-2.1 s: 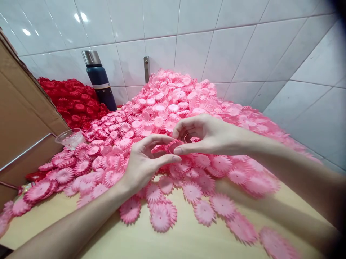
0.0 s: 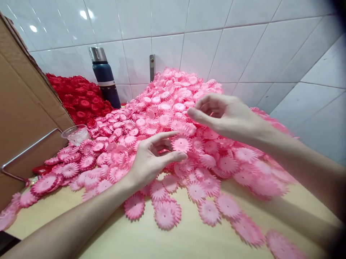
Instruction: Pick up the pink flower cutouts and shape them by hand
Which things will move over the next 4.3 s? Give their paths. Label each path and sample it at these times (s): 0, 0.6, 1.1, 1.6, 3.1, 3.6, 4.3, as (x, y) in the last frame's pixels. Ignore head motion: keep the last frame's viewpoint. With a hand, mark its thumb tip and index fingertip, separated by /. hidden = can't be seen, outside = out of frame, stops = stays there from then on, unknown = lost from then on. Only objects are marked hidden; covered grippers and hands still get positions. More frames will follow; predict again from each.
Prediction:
stack of pink flower cutouts: (181, 145) (203, 176) (205, 179) (209, 174) (195, 151) (196, 155) (217, 160)
left hand: (187, 158)/(182, 133) (206, 198)/(204, 168) (208, 196)/(202, 175) (210, 177)/(198, 170) (201, 147)/(201, 143) (205, 159)/(201, 153) (215, 161)/(206, 162)
right hand: (188, 124)/(195, 116) (199, 175)/(199, 163) (200, 170)/(199, 169) (218, 157)/(223, 163) (248, 134)/(254, 126) (221, 153)/(233, 150) (224, 162)/(224, 161)

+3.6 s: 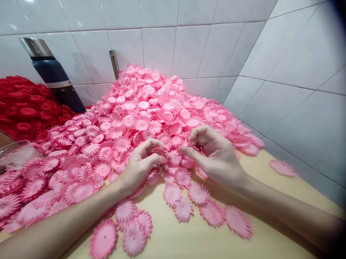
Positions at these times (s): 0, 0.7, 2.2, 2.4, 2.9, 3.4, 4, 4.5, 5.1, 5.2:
stack of pink flower cutouts: (161, 155) (177, 157) (166, 155) (168, 156) (176, 163) (181, 166) (163, 150) (170, 158) (171, 151) (171, 150)
left hand: (168, 157)/(165, 151) (176, 158)/(170, 159) (173, 152)/(171, 157) (172, 152)/(171, 159) (180, 167)/(180, 159) (178, 161)/(172, 163) (168, 152)/(163, 129) (181, 175)/(180, 142) (174, 157)/(170, 143) (174, 157)/(172, 142)
right hand: (181, 149)/(190, 144) (179, 159)/(182, 156) (187, 140)/(195, 135) (181, 151)/(188, 137) (174, 161)/(181, 154) (178, 154)/(188, 151) (187, 146)/(190, 153) (180, 154)/(180, 154) (180, 161)/(179, 154) (180, 160)/(180, 154)

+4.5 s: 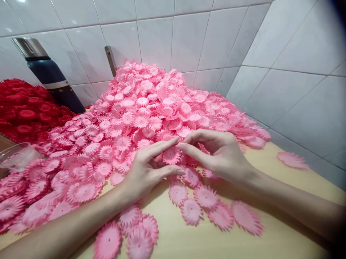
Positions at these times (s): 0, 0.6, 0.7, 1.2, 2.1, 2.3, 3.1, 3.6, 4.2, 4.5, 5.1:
stack of pink flower cutouts: (171, 154) (172, 147) (172, 146) (177, 149) (178, 151) (178, 152) (178, 148) (176, 152) (175, 151) (174, 149) (177, 150)
left hand: (183, 170)/(181, 137) (176, 153)/(171, 139) (175, 153)/(173, 137) (177, 159)/(176, 144) (181, 162)/(178, 145) (181, 163)/(178, 145) (174, 150)/(171, 144) (181, 163)/(181, 147) (181, 159)/(181, 149) (179, 155)/(176, 147) (180, 154)/(176, 152)
right hand: (182, 149)/(182, 149) (182, 157)/(181, 150) (182, 155)/(181, 149) (181, 157)/(183, 149) (181, 158)/(184, 146) (181, 158)/(184, 147) (186, 145)/(190, 143) (179, 157)/(182, 143) (179, 153)/(187, 141) (181, 146)/(191, 139) (185, 145)/(185, 141)

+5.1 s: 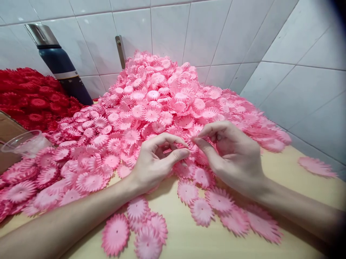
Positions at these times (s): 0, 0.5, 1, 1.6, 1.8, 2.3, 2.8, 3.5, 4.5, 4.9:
stack of pink flower cutouts: (189, 146) (186, 145) (185, 145) (185, 136) (184, 138) (186, 142) (187, 143) (187, 144) (188, 144) (185, 144)
left hand: (192, 150)/(188, 149) (195, 156)/(194, 141) (191, 154)/(179, 152) (186, 145)/(176, 131) (186, 151)/(178, 134) (189, 156)/(184, 138) (191, 156)/(184, 138) (190, 156)/(190, 138) (192, 156)/(191, 139) (181, 145)/(178, 138)
right hand: (197, 142)/(199, 137) (193, 145)/(193, 138) (189, 146)/(193, 152) (197, 138)/(200, 132) (198, 138)/(200, 132) (194, 148)/(196, 142) (194, 151)/(196, 144) (192, 153)/(197, 145) (195, 150)/(199, 146) (198, 144)/(200, 141)

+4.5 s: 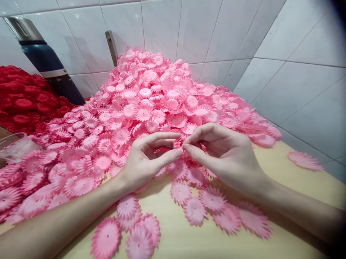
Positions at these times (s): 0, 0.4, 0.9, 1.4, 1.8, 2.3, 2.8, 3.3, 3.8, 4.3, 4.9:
stack of pink flower cutouts: (180, 144) (177, 144) (179, 147) (180, 147) (179, 147) (175, 144) (177, 145) (174, 151) (172, 135) (179, 141) (180, 142)
left hand: (184, 155)/(182, 138) (173, 144)/(170, 138) (183, 150)/(179, 151) (182, 148)/(180, 152) (180, 148)/(178, 151) (175, 143)/(171, 147) (182, 152)/(169, 145) (171, 146)/(160, 148) (177, 146)/(167, 132) (182, 157)/(181, 135) (180, 152)/(178, 132)
right hand: (187, 150)/(191, 145) (190, 143)/(192, 140) (185, 148)/(189, 146) (185, 147)/(189, 146) (183, 149)/(190, 142) (193, 138)/(186, 141) (182, 148)/(185, 149) (182, 145)/(196, 151) (186, 143)/(190, 131) (184, 148)/(185, 141) (185, 147)/(188, 139)

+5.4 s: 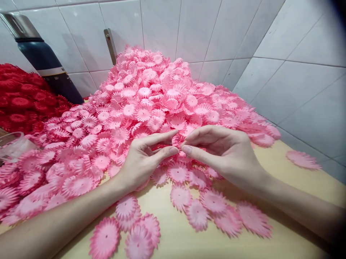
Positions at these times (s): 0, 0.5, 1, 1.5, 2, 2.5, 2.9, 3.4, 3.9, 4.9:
stack of pink flower cutouts: (179, 142) (179, 140) (180, 145) (180, 145) (171, 140) (169, 145) (165, 146) (172, 140) (177, 140) (179, 145)
left hand: (180, 151)/(180, 131) (180, 149)/(178, 131) (182, 156)/(181, 136) (182, 156)/(181, 139) (175, 144)/(170, 137) (176, 148)/(173, 140) (164, 138)/(157, 135) (183, 154)/(177, 125) (182, 156)/(180, 133) (182, 157)/(184, 137)
right hand: (184, 153)/(186, 144) (187, 147)/(189, 143) (186, 147)/(184, 147) (182, 151)/(188, 154) (185, 145)/(205, 152) (185, 152)/(200, 158) (189, 145)/(214, 153) (184, 151)/(187, 139) (182, 151)/(184, 143) (185, 149)/(189, 144)

